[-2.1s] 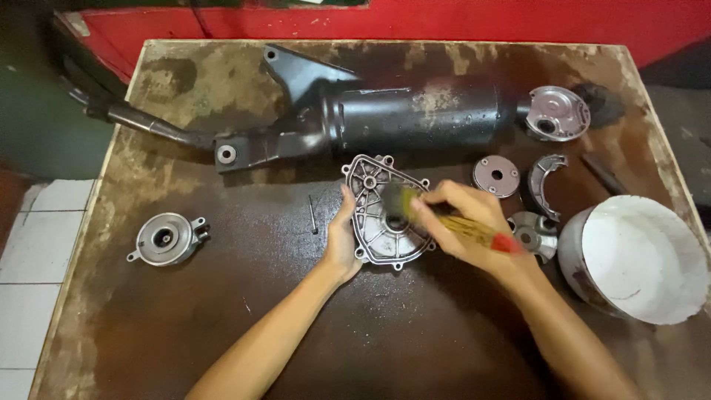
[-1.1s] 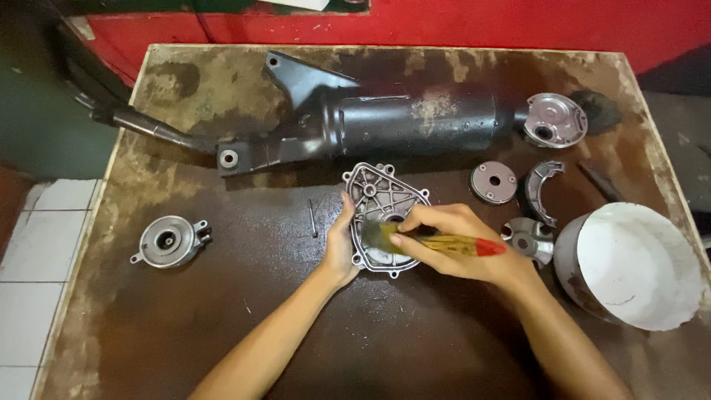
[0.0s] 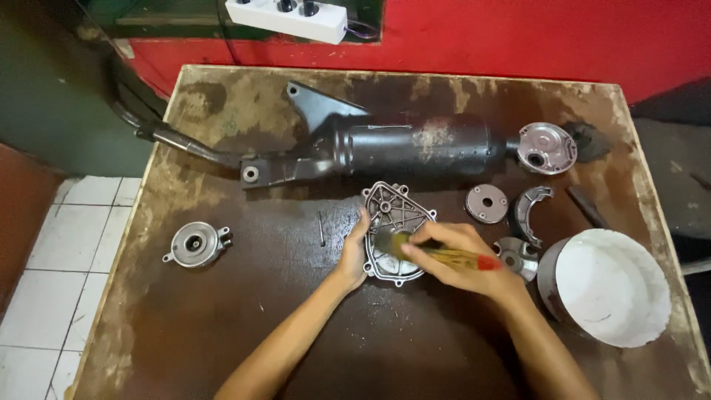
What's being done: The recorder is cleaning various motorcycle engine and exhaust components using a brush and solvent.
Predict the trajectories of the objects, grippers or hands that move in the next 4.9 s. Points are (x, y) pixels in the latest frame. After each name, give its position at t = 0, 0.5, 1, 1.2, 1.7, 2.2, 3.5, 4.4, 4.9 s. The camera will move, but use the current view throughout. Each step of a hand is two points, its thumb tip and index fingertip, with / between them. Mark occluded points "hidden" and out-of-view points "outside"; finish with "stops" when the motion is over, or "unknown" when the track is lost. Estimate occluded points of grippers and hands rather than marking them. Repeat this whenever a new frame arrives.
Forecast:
yellow paintbrush with red tip: (438, 253) (435, 255) (435, 248) (436, 254) (445, 240) (444, 246) (435, 254) (438, 245) (440, 247)
left hand: (359, 212)/(365, 211) (360, 214)/(372, 212) (355, 210)/(373, 211) (362, 217)/(367, 214) (369, 220)/(374, 220) (355, 214)/(386, 213) (350, 215)/(366, 213) (352, 214)/(381, 212) (353, 214)/(369, 214)
right hand: (408, 255)/(412, 253) (407, 250)/(407, 247) (408, 239)/(416, 234) (405, 244)/(410, 241) (420, 226)/(423, 222) (416, 232)/(421, 231) (408, 249)/(408, 247) (412, 235)/(421, 227) (414, 232)/(421, 228)

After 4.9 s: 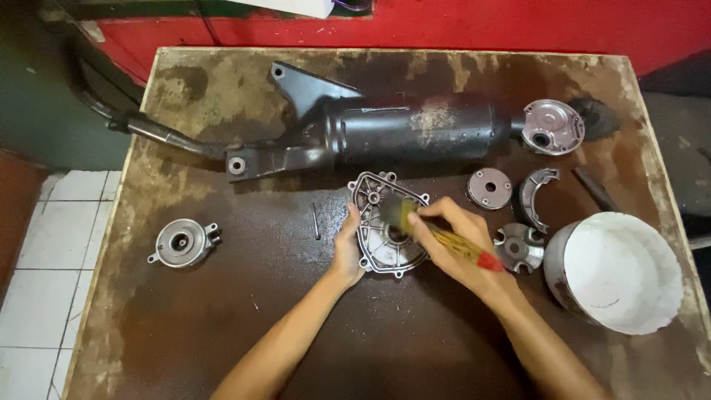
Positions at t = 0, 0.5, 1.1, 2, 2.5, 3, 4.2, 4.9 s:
silver gearbox cover: (389, 224) (392, 228) (389, 226) (387, 226) (389, 226) (389, 225) (388, 226) (399, 239)
yellow paintbrush with red tip: (441, 236) (449, 232) (453, 231) (433, 248) (433, 246) (436, 244) (436, 249) (440, 238)
left hand: (347, 203)/(365, 201) (351, 206)/(374, 197) (349, 205)/(367, 201) (351, 206)/(372, 199) (350, 207)/(353, 206) (347, 204)/(377, 200) (348, 207)/(355, 203) (366, 215)/(379, 208)
right hand: (413, 220)/(420, 216) (420, 218)/(423, 218) (427, 211)/(431, 211) (404, 245)/(409, 241) (403, 238)/(410, 231) (406, 232)/(413, 226) (407, 248)/(408, 244) (414, 226)/(421, 218)

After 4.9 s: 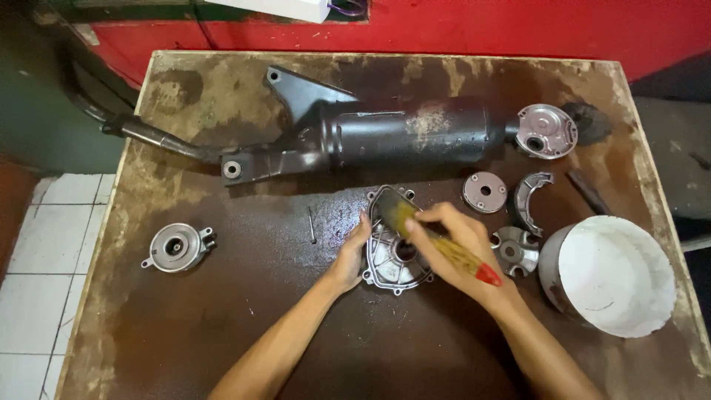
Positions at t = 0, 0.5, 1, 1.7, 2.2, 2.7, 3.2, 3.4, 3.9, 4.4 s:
silver gearbox cover: (397, 241) (398, 246) (394, 241) (391, 238) (389, 234) stops
yellow paintbrush with red tip: (437, 240) (459, 241) (439, 247) (440, 253) (438, 249) (437, 245) (450, 237) (444, 241) (439, 250) (436, 251)
left hand: (364, 217)/(376, 211) (365, 216)/(390, 215) (358, 216)/(367, 216) (354, 212)/(382, 211) (345, 211)/(369, 206) (344, 208)/(365, 206) (347, 209)/(379, 203) (346, 211)/(363, 206) (346, 211)/(353, 208) (355, 216)/(367, 204)
right hand: (411, 228)/(418, 220) (428, 221)/(436, 217) (412, 233)/(422, 225) (411, 247)/(416, 241) (410, 239)/(416, 239) (412, 231)/(418, 226) (426, 215)/(434, 211) (416, 226)/(421, 223) (412, 241)/(416, 238) (405, 242)/(413, 235)

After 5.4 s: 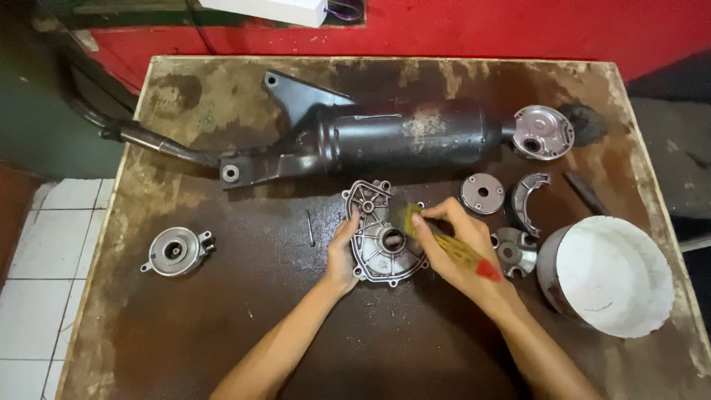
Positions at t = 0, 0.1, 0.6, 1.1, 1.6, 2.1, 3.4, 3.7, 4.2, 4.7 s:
yellow paintbrush with red tip: (444, 241) (433, 250) (438, 245) (442, 244) (441, 241) (438, 242) stops
left hand: (352, 212)/(372, 211) (348, 214)/(355, 208) (349, 214)/(361, 206) (351, 216)/(358, 208) (352, 213)/(355, 207) (347, 211)/(364, 203) (345, 210)/(366, 199) (345, 211)/(362, 202) (345, 213)/(359, 204) (344, 211)/(349, 204)
right hand: (417, 222)/(424, 218) (406, 238)/(412, 236) (411, 228)/(418, 223) (413, 224)/(421, 221) (413, 224)/(418, 221) (410, 225)/(417, 220) (411, 225)/(417, 221) (412, 221)/(420, 218) (410, 226)/(418, 222) (405, 239)/(406, 239)

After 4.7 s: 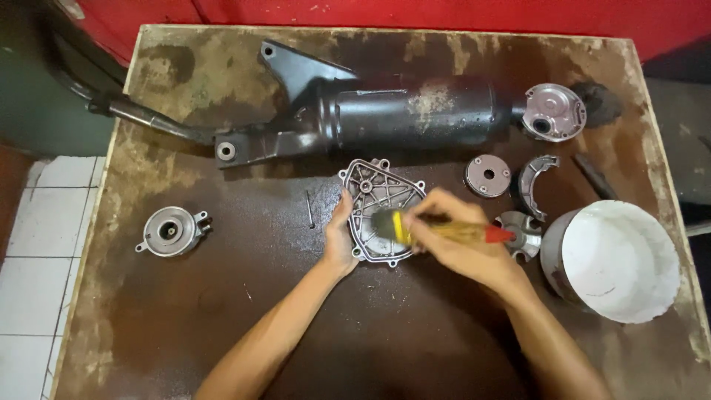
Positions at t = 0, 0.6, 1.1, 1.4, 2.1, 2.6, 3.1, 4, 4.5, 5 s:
silver gearbox cover: (382, 212) (386, 216) (384, 213) (386, 214) (383, 215) (367, 208) (363, 203) (370, 207) stops
yellow paintbrush with red tip: (441, 230) (443, 230) (424, 245) (433, 235) (439, 238) (443, 235) (457, 230) (458, 242) (450, 247) (455, 232)
left hand: (344, 193)/(350, 186) (346, 195)/(357, 188) (342, 191)/(365, 182) (349, 196)/(351, 188) (344, 195)/(352, 190) (323, 191)/(357, 181) (314, 190)/(346, 175) (324, 191)/(353, 180) (318, 191)/(349, 178) (322, 190)/(356, 179)
right hand: (407, 222)/(409, 222) (412, 212)/(418, 211) (392, 241)/(394, 235) (402, 226)/(405, 221) (409, 228)/(413, 222) (414, 226)/(417, 223) (424, 217)/(428, 213) (422, 242)/(420, 236) (414, 246)/(413, 236) (422, 222)/(421, 217)

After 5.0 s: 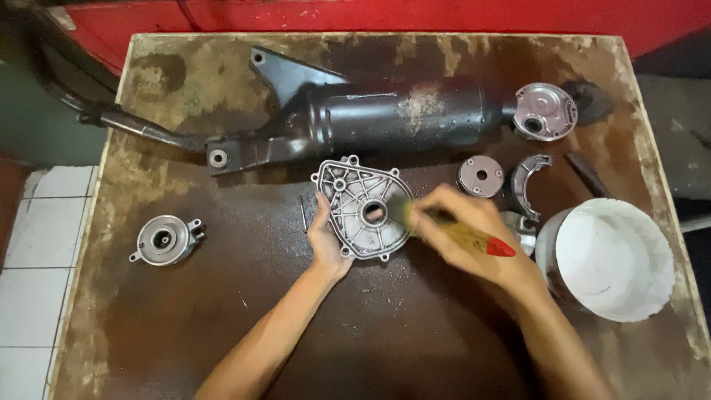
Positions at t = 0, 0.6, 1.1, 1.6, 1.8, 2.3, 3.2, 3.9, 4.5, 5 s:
silver gearbox cover: (363, 208) (373, 211) (382, 215) (385, 224) (382, 223) (385, 228) (357, 227) (380, 228) (375, 223) (374, 226)
yellow paintbrush with red tip: (450, 230) (442, 234) (422, 254) (485, 218) (503, 239) (446, 272) (625, 239) (471, 252) (473, 225) (467, 239)
left hand: (318, 191)/(351, 179) (328, 193)/(361, 185) (337, 195)/(367, 188) (346, 196)/(347, 182) (342, 193)/(355, 182) (370, 192)/(420, 201) (360, 196)/(392, 180) (364, 199)/(374, 173) (364, 194)/(381, 173) (369, 188)/(393, 172)
right hand: (417, 221)/(416, 216) (406, 231)/(406, 224) (384, 255)/(381, 249) (451, 190)/(458, 187) (451, 222)/(458, 219) (412, 266)/(414, 256) (594, 223)/(600, 218) (443, 238)/(441, 225) (447, 202)/(449, 192) (438, 221)/(435, 213)

